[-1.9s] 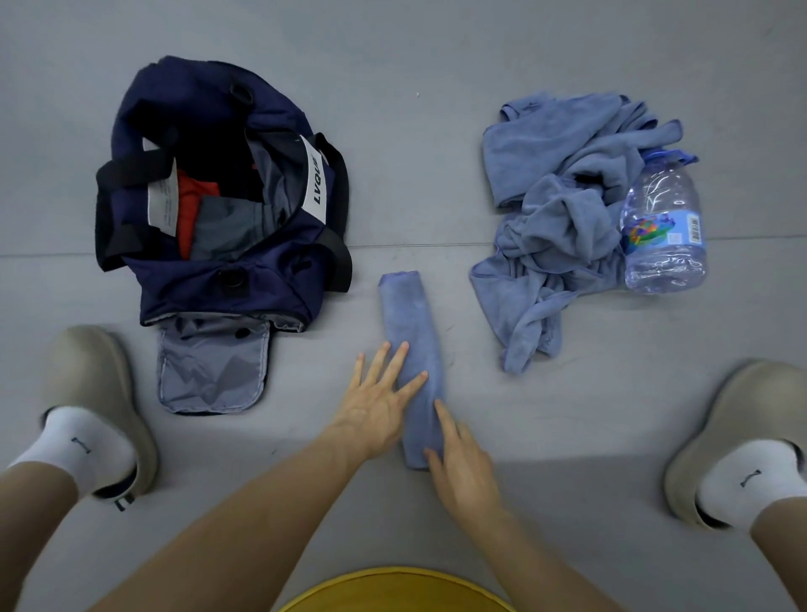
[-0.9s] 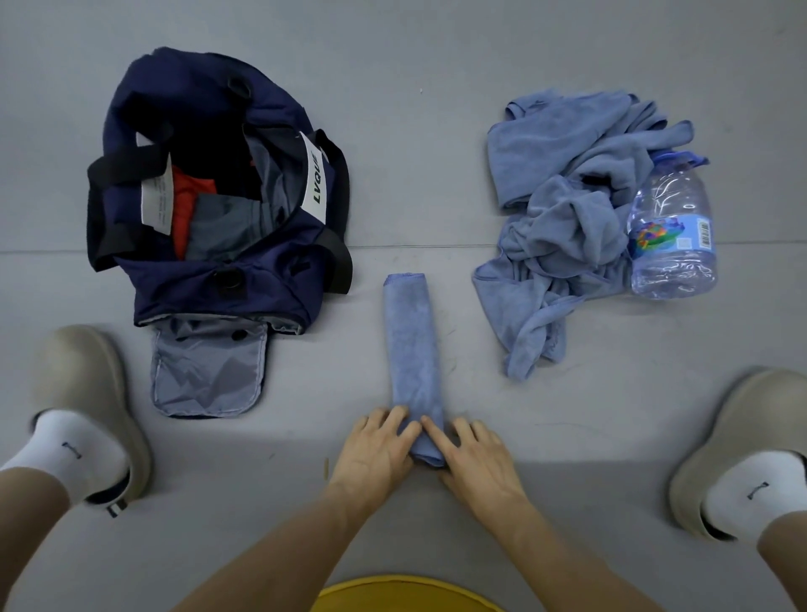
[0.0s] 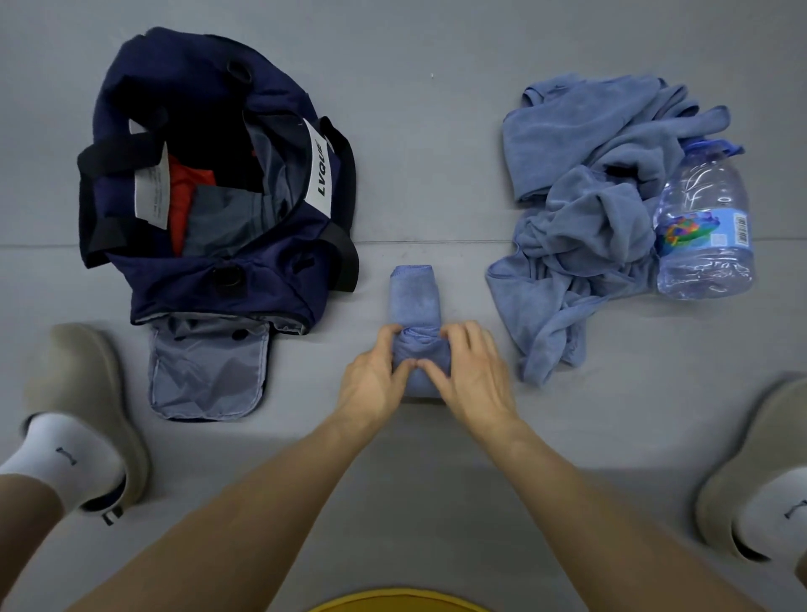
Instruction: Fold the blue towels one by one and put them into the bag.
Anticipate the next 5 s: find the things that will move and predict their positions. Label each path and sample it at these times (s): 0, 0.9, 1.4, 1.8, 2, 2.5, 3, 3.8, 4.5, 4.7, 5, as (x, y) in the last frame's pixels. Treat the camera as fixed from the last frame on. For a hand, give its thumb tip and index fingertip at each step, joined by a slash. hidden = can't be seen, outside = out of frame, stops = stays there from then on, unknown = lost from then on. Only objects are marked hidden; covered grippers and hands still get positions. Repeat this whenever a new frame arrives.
blue towel: (419, 338) (413, 333) (412, 297) (407, 302) (393, 294) (231, 141) (177, 141) (268, 153) (305, 137) (299, 130) (302, 137)
navy duffel bag: (217, 192) (217, 192) (217, 192) (217, 192) (217, 192) (217, 192) (217, 192) (235, 205) (248, 213) (248, 215) (251, 220)
left hand: (410, 358)/(403, 327) (399, 384)/(401, 332) (402, 291)/(392, 257) (399, 285)/(381, 278) (383, 265)/(375, 261) (193, 68)/(211, 52) (153, 113)/(150, 92) (241, 132)/(228, 103) (282, 114)/(272, 106) (292, 113)/(268, 96) (301, 140)/(292, 112)
right hand: (422, 360)/(443, 340) (430, 368)/(419, 320) (408, 317)/(413, 268) (401, 312)/(412, 268) (387, 304)/(398, 245) (238, 85)/(219, 9) (188, 114)/(170, 83) (291, 136)/(300, 98) (304, 163)/(321, 117) (300, 156)/(315, 109) (306, 145)/(318, 104)

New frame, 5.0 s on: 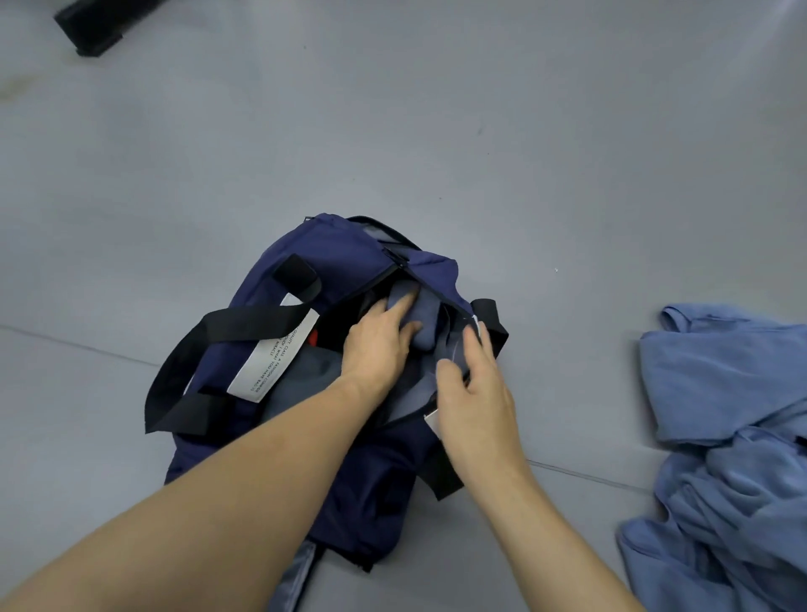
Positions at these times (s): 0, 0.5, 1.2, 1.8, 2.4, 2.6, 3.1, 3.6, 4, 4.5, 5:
blue towel: (746, 495) (746, 495) (746, 495) (751, 501) (753, 489) outside outside outside outside outside outside
navy duffel bag: (334, 379) (338, 377) (312, 347) stops
left hand: (417, 319)/(415, 288) (423, 332)/(413, 288) (730, 459)/(701, 400) outside outside unknown
right hand: (443, 356)/(462, 308) (434, 384)/(462, 322) outside/(806, 507) outside outside unknown

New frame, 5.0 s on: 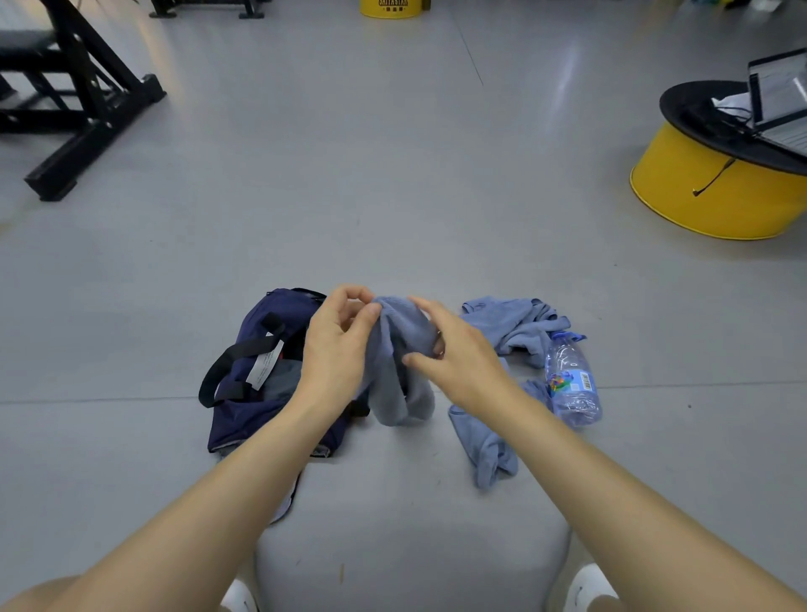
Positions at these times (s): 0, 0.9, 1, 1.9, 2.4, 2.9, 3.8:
blue towel: (401, 361) (413, 382) (409, 383) (408, 389) (401, 397) (390, 399) (405, 385)
left hand: (373, 305)/(377, 304) (408, 340)/(402, 343) (396, 329)/(395, 332) (410, 335)/(399, 336) (384, 321)/(385, 324) (367, 310)/(374, 308) (347, 309)/(364, 308)
right hand: (409, 354)/(407, 302) (420, 313)/(425, 338) (416, 317)/(440, 340) (428, 323)/(408, 300) (418, 347)/(418, 338) (397, 362)/(389, 359) (421, 342)/(416, 335)

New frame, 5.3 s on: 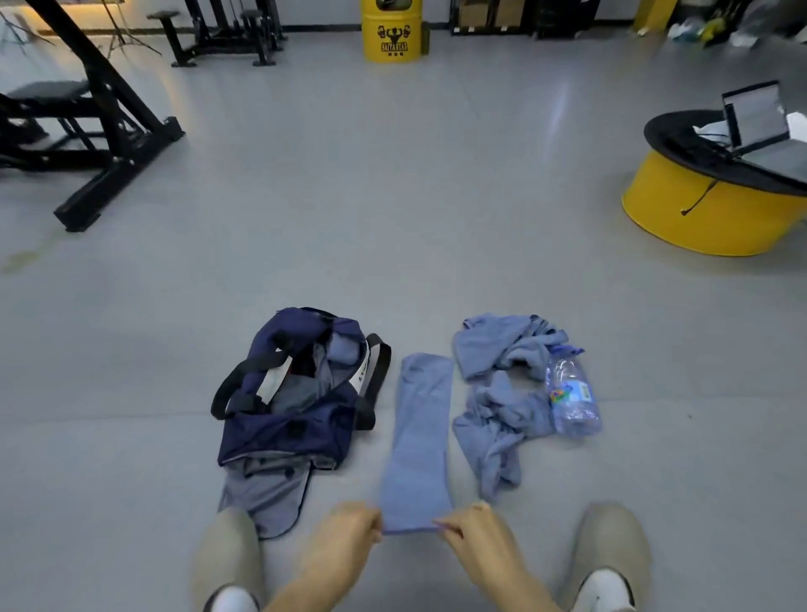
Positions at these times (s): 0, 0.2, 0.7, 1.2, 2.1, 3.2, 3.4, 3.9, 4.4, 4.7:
blue towel: (419, 444) (420, 475) (422, 443) (422, 426) (420, 429) (415, 400) stops
left hand: (378, 532)/(379, 532) (385, 572)/(386, 564) (396, 423)/(396, 426) (405, 388)/(407, 375) (414, 489)/(409, 456) (409, 441)/(404, 429) (409, 413)/(402, 401) (399, 432)/(408, 413) (406, 431)/(405, 403) (404, 434)/(404, 417)
right hand: (441, 526)/(435, 521) (431, 575)/(419, 567) (436, 426)/(437, 428) (435, 400)/(439, 380) (424, 492)/(429, 455) (431, 436)/(426, 432) (425, 415)/(429, 407) (426, 421)/(426, 399) (426, 434)/(427, 408) (425, 428)/(425, 414)

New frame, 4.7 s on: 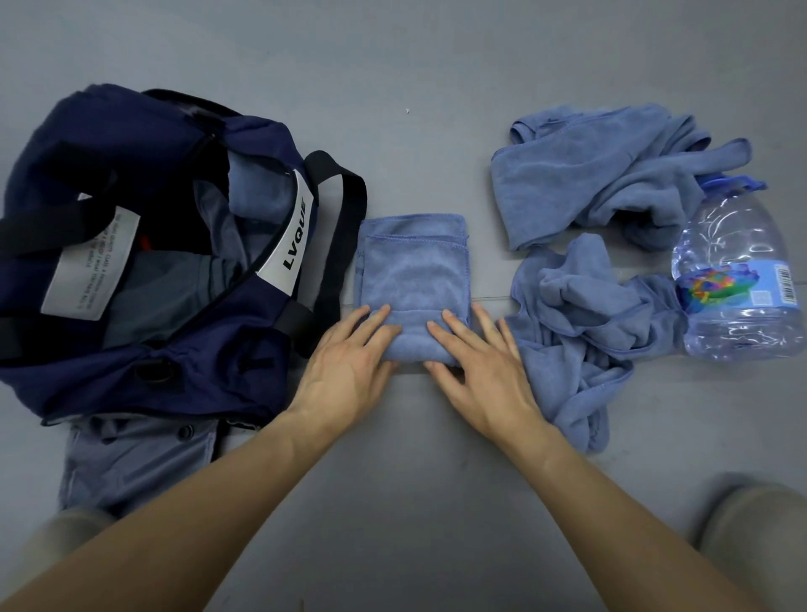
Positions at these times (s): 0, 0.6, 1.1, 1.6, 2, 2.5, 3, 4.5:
blue towel: (414, 290) (407, 312) (405, 312) (402, 325) (401, 319) (392, 328) (394, 270) (244, 249)
navy duffel bag: (156, 260) (156, 260) (156, 260) (156, 260) (156, 260) (156, 260) (156, 260) (178, 269)
left hand: (391, 360)/(391, 327) (402, 318)/(377, 299) (375, 368)/(388, 318) (375, 309)/(362, 286) (384, 318)/(369, 274) (399, 318)/(353, 277) (400, 240)/(383, 175) (265, 250)/(262, 207)
right hand: (432, 357)/(431, 321) (431, 346)/(435, 299) (433, 360)/(431, 310) (425, 316)/(437, 293) (412, 333)/(415, 281) (404, 355)/(414, 322) (397, 278)/(413, 208) (246, 185)/(252, 129)

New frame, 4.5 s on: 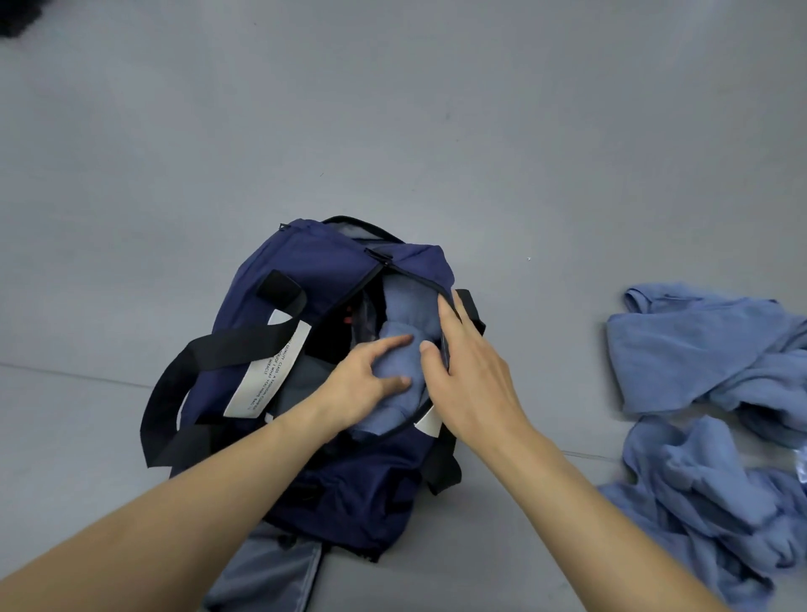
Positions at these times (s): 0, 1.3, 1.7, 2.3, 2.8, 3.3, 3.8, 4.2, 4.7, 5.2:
blue towel: (395, 379) (411, 382) (431, 377) stops
blue towel: (712, 477) (712, 477) (712, 477) (705, 472) (713, 403) hidden hidden hidden hidden hidden
navy duffel bag: (328, 381) (308, 374) stops
left hand: (410, 381)/(410, 337) (425, 379)/(416, 327) (454, 381)/(451, 345) (572, 463)/(577, 428) (732, 411)/(716, 356) unknown
right hand: (430, 339)/(439, 290) (425, 370)/(440, 316) (629, 517)/(602, 439) (697, 497)/(693, 483) outside/(800, 367) unknown

